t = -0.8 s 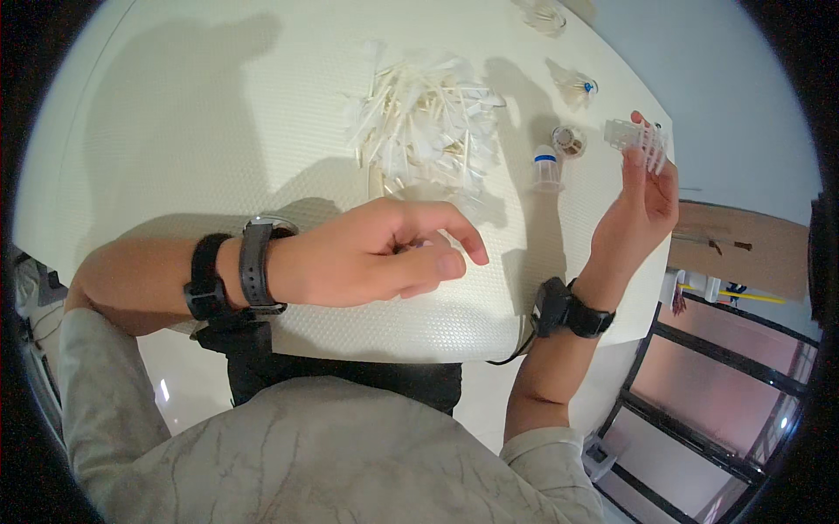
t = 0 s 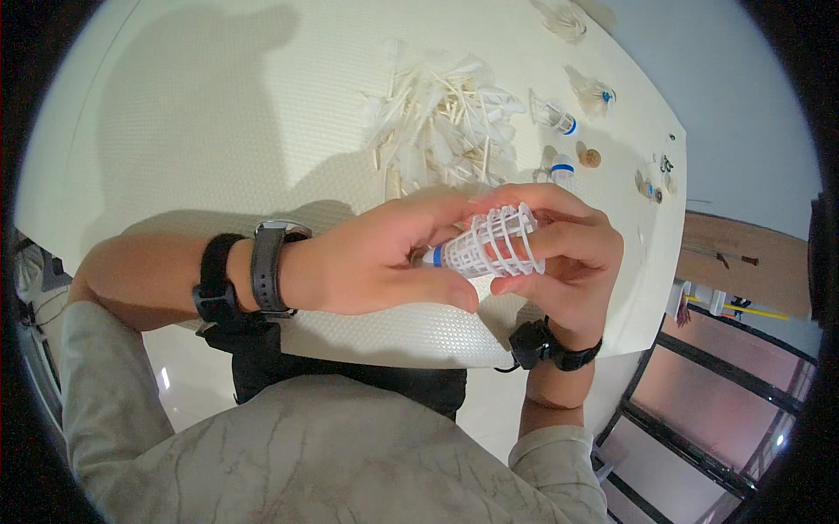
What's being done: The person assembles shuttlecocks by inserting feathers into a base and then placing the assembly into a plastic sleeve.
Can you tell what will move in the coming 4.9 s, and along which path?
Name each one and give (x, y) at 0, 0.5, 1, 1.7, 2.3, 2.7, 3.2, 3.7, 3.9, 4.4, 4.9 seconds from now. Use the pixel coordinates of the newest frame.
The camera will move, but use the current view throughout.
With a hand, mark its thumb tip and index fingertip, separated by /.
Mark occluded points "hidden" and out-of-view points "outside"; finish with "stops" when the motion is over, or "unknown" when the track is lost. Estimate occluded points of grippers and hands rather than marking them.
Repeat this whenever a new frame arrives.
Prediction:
white plastic shuttlecock frame: (496, 242) (486, 238) (613, 147) (582, 127) (582, 127) (582, 127) (582, 127) (582, 127) (582, 127) (582, 127) hidden
white plastic shuttlecock frame: hidden hidden hidden (622, 164) (463, 268) (463, 273) (458, 276) (515, 223) (618, 145) (597, 198) (597, 198)
white plastic shuttlecock frame: hidden hidden hidden hidden hidden hidden hidden hidden hidden (633, 154) (435, 273)
blue-banded shuttlecock base: (431, 257) (425, 250) (578, 145) (581, 133) stops
blue-banded shuttlecock base: hidden hidden (422, 270) (423, 275) (420, 274) (419, 281) (416, 281) (458, 243) (584, 143) (598, 183) (598, 183)
left hand: (477, 301)/(508, 227) (467, 305)/(500, 206) (472, 317)/(497, 253) (447, 337)/(482, 264) (458, 308)/(484, 238) (454, 320)/(487, 245) (456, 311)/(487, 245) (454, 314)/(481, 243) (449, 320)/(488, 260) (442, 324)/(476, 281) (428, 173)/(483, 200)
right hand: (481, 295)/(497, 257) (469, 286)/(495, 259) (597, 153)/(610, 145) (605, 179)/(610, 150) (471, 300)/(468, 285) (473, 303)/(459, 284) (468, 299)/(457, 288) (501, 264)/(509, 237) (608, 156)/(618, 143) (624, 160)/(630, 152) (456, 317)/(451, 289)

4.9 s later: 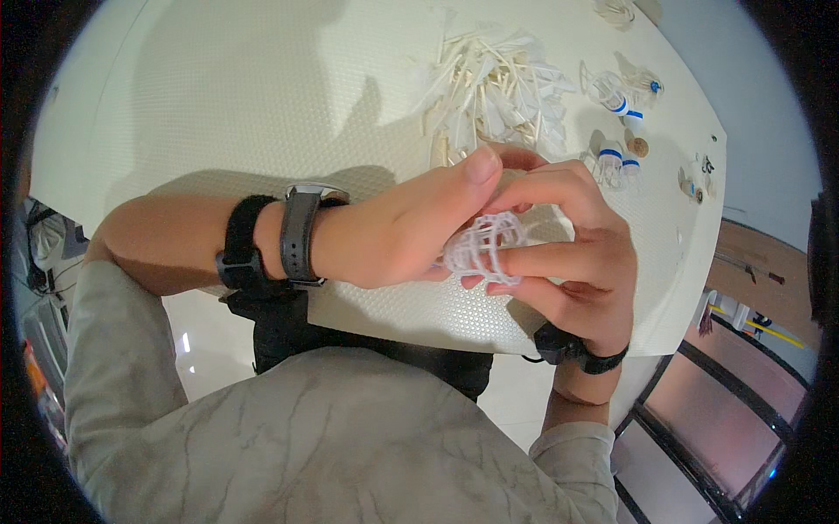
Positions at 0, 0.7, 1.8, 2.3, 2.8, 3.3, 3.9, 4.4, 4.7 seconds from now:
white plastic shuttlecock frame: (484, 249) (470, 239) (472, 234) (629, 143) stops
white plastic shuttlecock frame: hidden hidden hidden (670, 155) (457, 247) (444, 257) (468, 240) (488, 225) (501, 216)
blue-banded shuttlecock base: hidden hidden hidden (424, 253) (423, 263) hidden hidden hidden (464, 239)
left hand: (484, 140)/(532, 179) (479, 101)/(544, 165) (479, 124)/(530, 177) (468, 118)/(528, 187) (470, 98)/(533, 167) (484, 107)/(542, 182) (486, 120)/(551, 179) (488, 114)/(539, 202) (467, 117)/(529, 175)
right hand: (498, 299)/(496, 268) (465, 275)/(477, 250) (474, 285)/(480, 255) (671, 165)/(678, 161) (461, 287)/(461, 268) (454, 278)/(452, 251) (445, 292)/(432, 268) (427, 304)/(414, 276) (495, 245)/(504, 227)

